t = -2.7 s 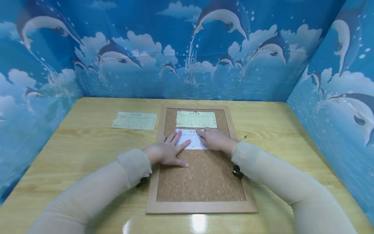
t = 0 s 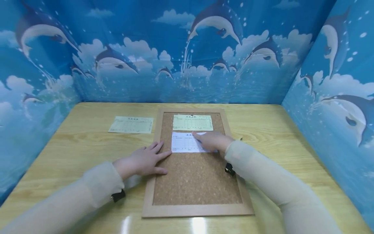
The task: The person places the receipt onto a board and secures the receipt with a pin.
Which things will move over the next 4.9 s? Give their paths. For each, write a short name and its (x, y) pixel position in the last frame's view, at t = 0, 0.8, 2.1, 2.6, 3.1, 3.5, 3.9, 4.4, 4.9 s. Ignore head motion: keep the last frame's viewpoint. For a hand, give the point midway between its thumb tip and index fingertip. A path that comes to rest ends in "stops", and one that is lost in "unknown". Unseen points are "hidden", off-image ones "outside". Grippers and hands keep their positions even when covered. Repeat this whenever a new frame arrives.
pale green receipt: (131, 125) (131, 125) (131, 125) (133, 125) (132, 126) (132, 129) (127, 129) (123, 129) (126, 130)
left hand: (169, 161) (137, 136) (117, 122) (113, 124) (113, 128) (114, 130) (108, 130) stops
right hand: (195, 137) (186, 136) (146, 136) (146, 137) (146, 137) (147, 137) (147, 137) (147, 133) (146, 131)

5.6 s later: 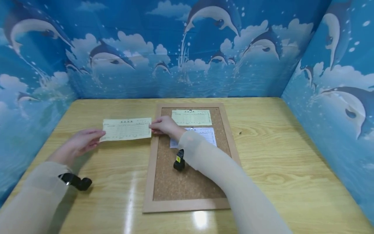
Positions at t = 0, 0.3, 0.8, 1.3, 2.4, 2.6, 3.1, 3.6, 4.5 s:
pale green receipt: (127, 129) (129, 131) (141, 130) (147, 132) (166, 136) (168, 135) (174, 138) (181, 140) (188, 146)
left hand: (104, 133) (107, 137) (115, 136) (123, 136) (141, 142) (143, 142) (151, 144) (156, 144) (163, 152)
right hand: (149, 127) (151, 127) (162, 125) (169, 128) (188, 132) (191, 133) (196, 136) (202, 138) (210, 143)

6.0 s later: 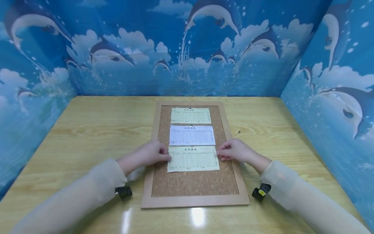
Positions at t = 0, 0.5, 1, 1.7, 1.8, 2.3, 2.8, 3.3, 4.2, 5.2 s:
left hand: (167, 161) (178, 180) (178, 178) unknown
right hand: (217, 154) (209, 167) (210, 171) (229, 138) (234, 135) (240, 132) (238, 130) (240, 128) (239, 130) (235, 126)

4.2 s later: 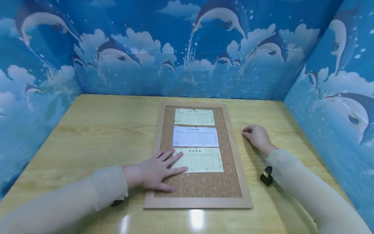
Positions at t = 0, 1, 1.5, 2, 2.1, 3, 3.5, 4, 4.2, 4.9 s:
small metal thumbtack: (242, 134) (239, 129) (232, 129) (223, 134) (221, 134) (206, 143) (199, 148) stops
right hand: (242, 133) (239, 129) (232, 131) (223, 136) (221, 137) (205, 145) (198, 149) stops

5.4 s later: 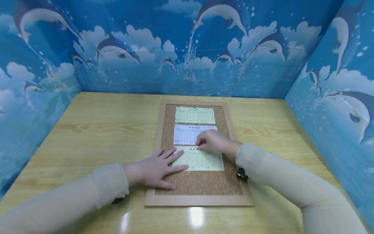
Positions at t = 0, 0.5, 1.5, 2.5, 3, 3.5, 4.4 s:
right hand: (196, 149) (197, 149) (196, 148) (196, 155) stops

